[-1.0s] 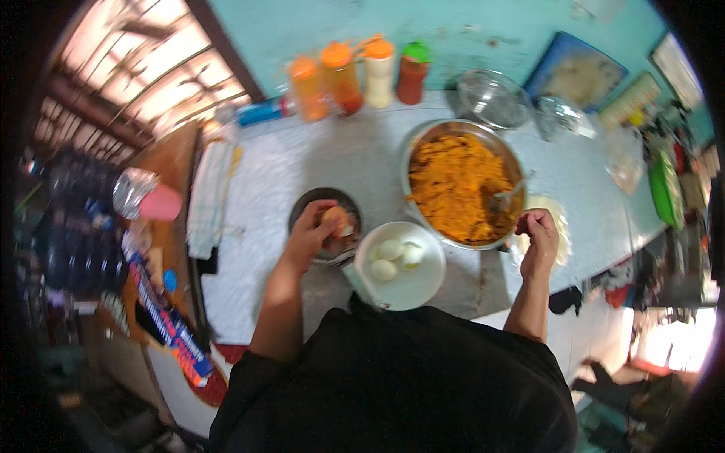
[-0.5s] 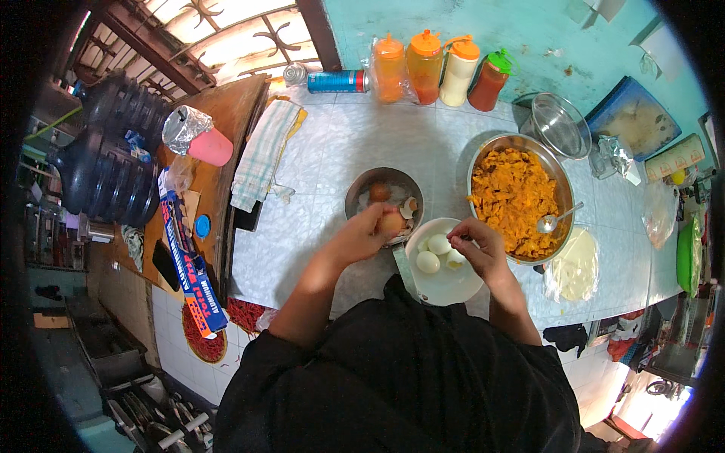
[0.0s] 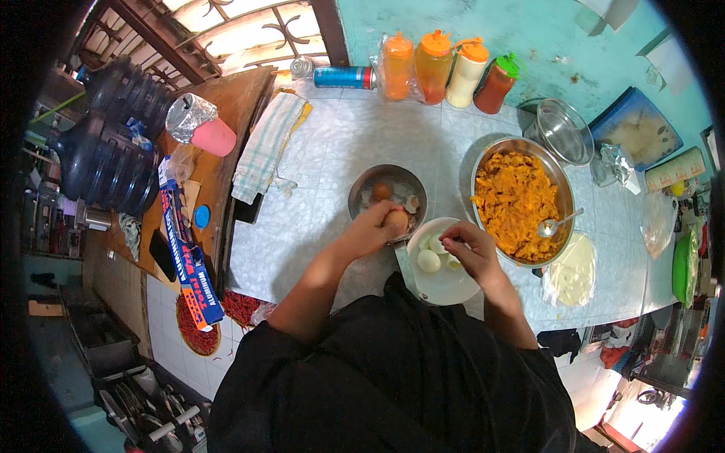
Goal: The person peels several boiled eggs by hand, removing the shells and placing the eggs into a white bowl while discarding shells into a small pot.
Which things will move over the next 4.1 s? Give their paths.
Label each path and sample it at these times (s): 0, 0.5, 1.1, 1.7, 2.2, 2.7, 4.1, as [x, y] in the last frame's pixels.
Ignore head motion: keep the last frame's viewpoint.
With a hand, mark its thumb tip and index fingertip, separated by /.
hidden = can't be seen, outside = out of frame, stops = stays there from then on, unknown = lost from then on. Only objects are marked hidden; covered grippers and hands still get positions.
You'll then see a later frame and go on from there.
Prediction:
brown boiled egg: [395, 221] [389, 209] [389, 202] [391, 198] stops
left hand: [398, 228]/[400, 212] [381, 194]/[398, 195] [378, 179]/[392, 192] [380, 183]/[392, 190] [389, 191]/[396, 184] [382, 184]/[393, 187] [387, 184]/[400, 194]
right hand: [445, 242]/[444, 239] [402, 220]/[397, 201] [389, 215]/[392, 197] [395, 210]/[399, 197] [396, 210]/[401, 196] [396, 213]/[400, 196] [403, 212]/[402, 196]

